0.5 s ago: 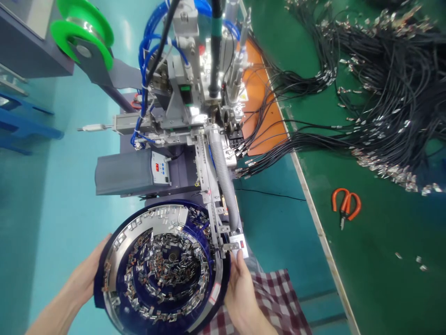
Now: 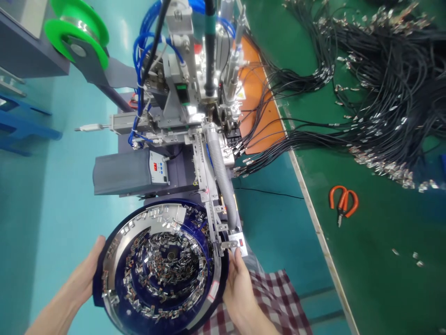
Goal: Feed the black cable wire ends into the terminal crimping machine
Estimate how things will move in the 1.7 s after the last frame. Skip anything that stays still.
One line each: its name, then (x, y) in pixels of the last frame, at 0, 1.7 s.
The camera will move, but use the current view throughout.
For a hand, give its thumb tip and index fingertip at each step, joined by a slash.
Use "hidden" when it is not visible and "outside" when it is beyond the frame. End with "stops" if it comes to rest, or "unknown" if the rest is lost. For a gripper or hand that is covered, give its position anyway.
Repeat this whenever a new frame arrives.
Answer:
orange-handled pliers: (343, 203) (237, 199)
right hand: (238, 248)/(222, 245) (237, 203)/(237, 197)

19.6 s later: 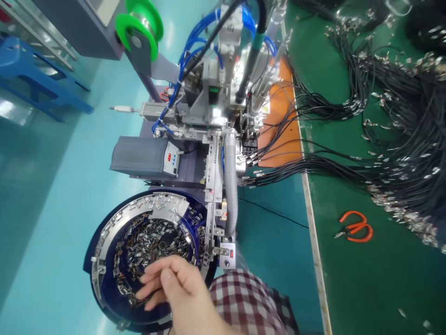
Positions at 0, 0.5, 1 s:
right hand: (161, 264)/(145, 272) (230, 240)/(222, 239) (332, 237)/(331, 233)

